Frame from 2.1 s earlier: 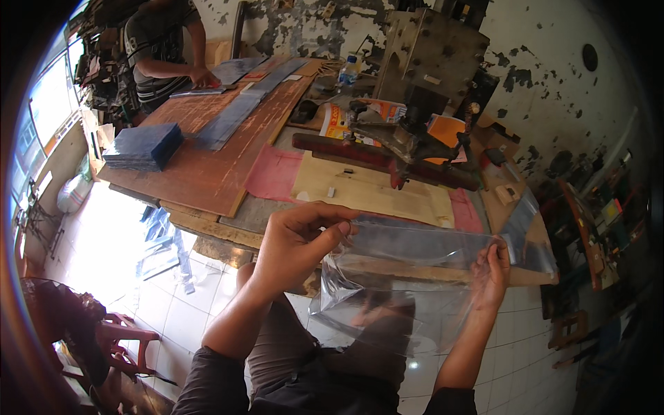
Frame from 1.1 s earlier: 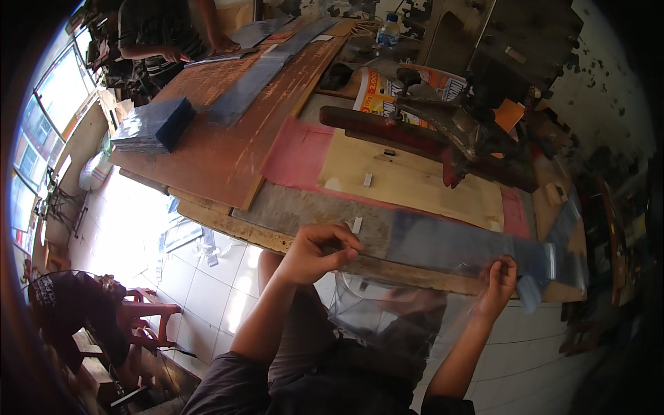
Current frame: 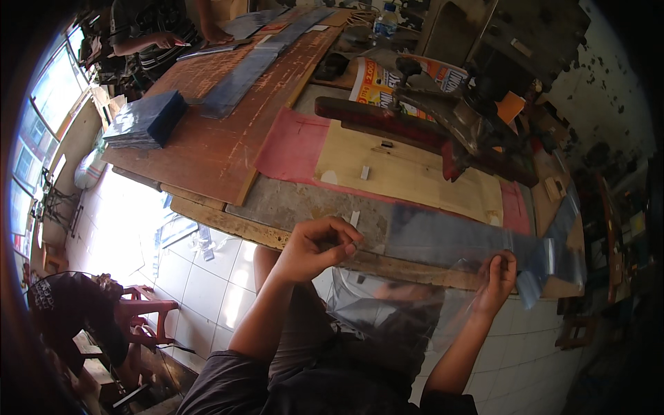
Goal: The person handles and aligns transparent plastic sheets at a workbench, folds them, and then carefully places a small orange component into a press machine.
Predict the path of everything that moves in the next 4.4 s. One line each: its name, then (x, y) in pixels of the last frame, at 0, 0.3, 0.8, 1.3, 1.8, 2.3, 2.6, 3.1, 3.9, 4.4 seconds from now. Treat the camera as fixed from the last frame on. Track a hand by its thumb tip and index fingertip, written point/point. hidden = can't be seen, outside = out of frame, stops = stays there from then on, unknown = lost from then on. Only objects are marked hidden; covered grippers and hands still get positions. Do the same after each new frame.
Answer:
clear plastic pouch: (403, 303) (402, 302) (402, 301) (405, 304) (398, 339) (384, 354) (356, 355) (166, 327) (389, 333) (382, 297)
left hand: (351, 249)/(356, 239) (351, 249)/(352, 234) (351, 249)/(354, 234) (350, 261)/(360, 247) (385, 320)/(390, 307) (404, 332)/(407, 323) (260, 328)/(269, 312) (98, 327)/(103, 319) (326, 274)/(288, 218) (328, 203)/(329, 204)
right hand: (499, 256)/(500, 253) (498, 257)/(500, 253) (494, 257)/(495, 253) (490, 264)/(488, 256) (460, 309)/(462, 301) (436, 325)/(447, 306) (436, 361)/(464, 341) outside/(319, 378) (473, 292)/(474, 288) (466, 247)/(457, 251)

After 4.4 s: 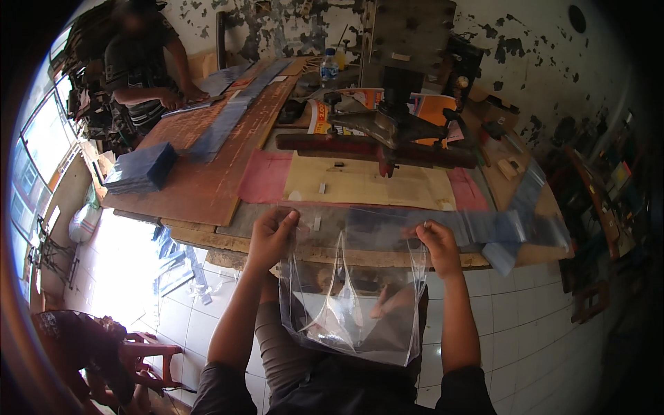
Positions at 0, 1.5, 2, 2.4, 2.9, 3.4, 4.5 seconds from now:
clear plastic pouch: (353, 285) (350, 282) (350, 283) (354, 282) (365, 273) (371, 238) (370, 236)
left hand: (294, 212)/(296, 216) (289, 214)/(289, 214) (289, 216)/(288, 214) (286, 218)/(287, 213) (293, 227)/(296, 210) (299, 233)/(301, 228) (292, 239)/(293, 243)
right hand: (418, 229)/(413, 236) (424, 233)/(421, 222) (425, 235)/(426, 224) (427, 232)/(427, 225) (449, 223)/(447, 214) (472, 228)/(474, 221) (474, 229)/(477, 223)

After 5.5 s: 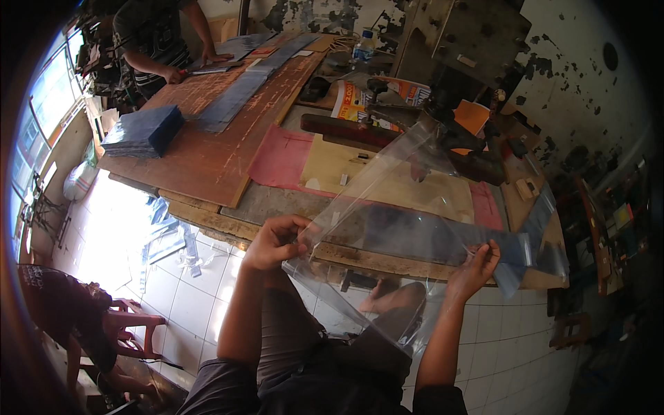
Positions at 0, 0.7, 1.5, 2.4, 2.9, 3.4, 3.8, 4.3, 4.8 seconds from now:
clear plastic pouch: (389, 241) (379, 278) (356, 290) (336, 322) (330, 323) (339, 319) (333, 323) (337, 332) (340, 327)
left hand: (303, 250)/(315, 229) (303, 246)/(326, 222) (276, 314)/(291, 311) (371, 334)/(403, 308) (355, 335)/(373, 294) (356, 334)/(378, 288) (354, 332)/(383, 299) (359, 347)/(381, 316) (361, 344)/(381, 318)
right hand: (487, 247)/(489, 240) (472, 244)/(473, 236) (436, 301)/(446, 234) (382, 343)/(392, 260) (382, 343)/(386, 282) (388, 340)/(392, 279) (388, 330)/(401, 282) (391, 325)/(392, 319) (407, 326)/(416, 326)

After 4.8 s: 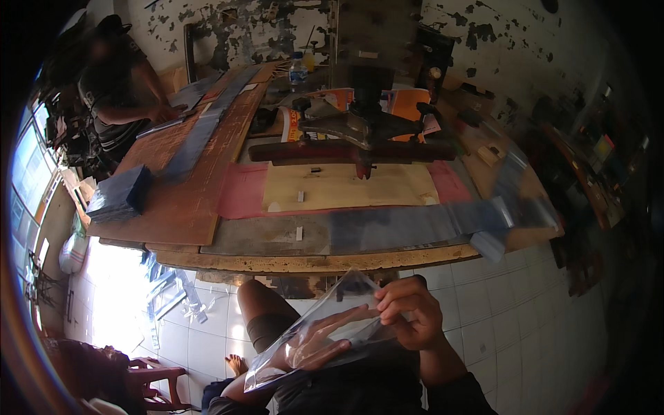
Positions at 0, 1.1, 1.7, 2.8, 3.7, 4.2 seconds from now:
clear plastic pouch: (322, 330) (343, 318) (519, 303) hidden hidden hidden
left hand: (349, 343)/(364, 314) (301, 332)/(323, 331) (273, 246)/(273, 216) (247, 230)/(243, 213) (250, 225)/(243, 209) (233, 221)/(229, 208)
right hand: (382, 316)/(391, 313) (384, 346)/(385, 279) (556, 329)/(559, 304) (397, 352)/(397, 351) (536, 328)/(540, 314) (540, 312)/(541, 298)

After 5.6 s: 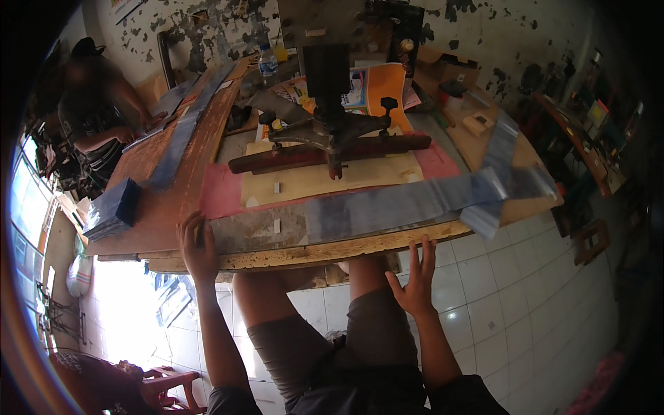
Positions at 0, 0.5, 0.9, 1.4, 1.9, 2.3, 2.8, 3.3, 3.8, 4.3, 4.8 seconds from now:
left hand: (207, 227)/(203, 218) (206, 227)/(203, 218) (206, 227)/(202, 218) (215, 239)/(211, 228) (327, 277)/(323, 267) (326, 278)/(322, 269) stops

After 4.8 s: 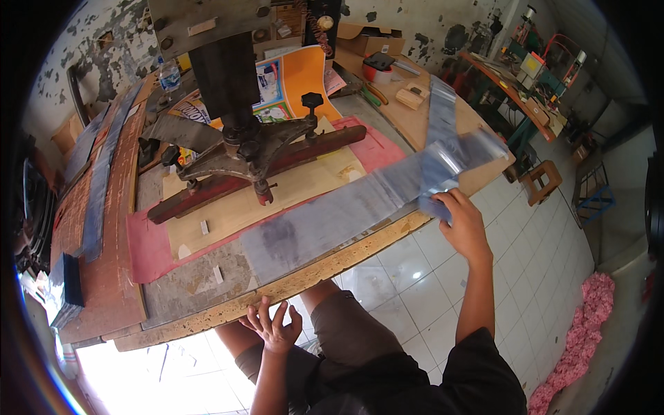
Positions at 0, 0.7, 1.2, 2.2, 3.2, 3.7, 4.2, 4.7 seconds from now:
left hand: (287, 308)/(282, 304) (287, 308)/(282, 303) (287, 308)/(282, 302) (288, 306)/(283, 301) (418, 261)/(427, 229) (414, 261)/(415, 229) stops
right hand: (441, 222)/(439, 198) (443, 199)/(449, 189) (445, 199)/(449, 195) (444, 197)/(444, 195) (423, 228)/(434, 201) (417, 235)/(423, 212) (409, 249)/(429, 237) (404, 246)/(426, 238)

